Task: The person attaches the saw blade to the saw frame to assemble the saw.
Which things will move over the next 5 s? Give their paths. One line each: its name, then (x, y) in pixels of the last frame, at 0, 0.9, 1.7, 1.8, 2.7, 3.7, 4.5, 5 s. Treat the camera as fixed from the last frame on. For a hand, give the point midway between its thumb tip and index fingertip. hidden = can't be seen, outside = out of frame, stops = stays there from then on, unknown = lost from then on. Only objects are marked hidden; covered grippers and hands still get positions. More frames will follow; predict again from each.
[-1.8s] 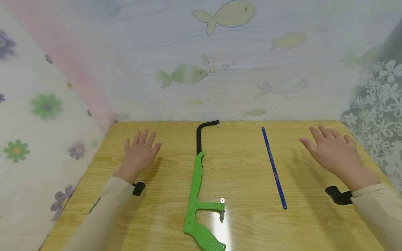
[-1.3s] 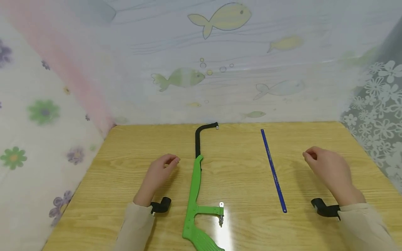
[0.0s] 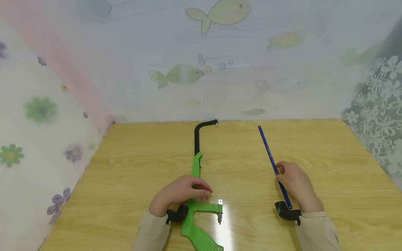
blue hacksaw blade: (274, 167) (262, 159) (263, 166) (262, 165) (243, 163) (225, 163) (222, 160) (222, 161)
left hand: (208, 193) (209, 201) (211, 205) stops
right hand: (275, 172) (278, 174) (264, 175) (262, 174) (243, 170) (225, 169) (222, 166) (221, 168)

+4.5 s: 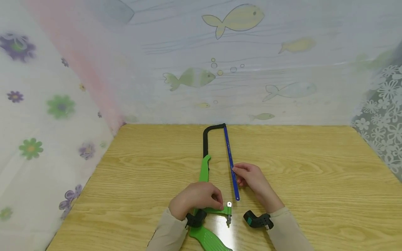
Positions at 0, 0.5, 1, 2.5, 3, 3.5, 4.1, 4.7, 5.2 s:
right hand: (231, 168) (230, 170) (227, 173) (228, 171) (232, 170) (234, 186) (236, 205) (233, 220) (232, 222)

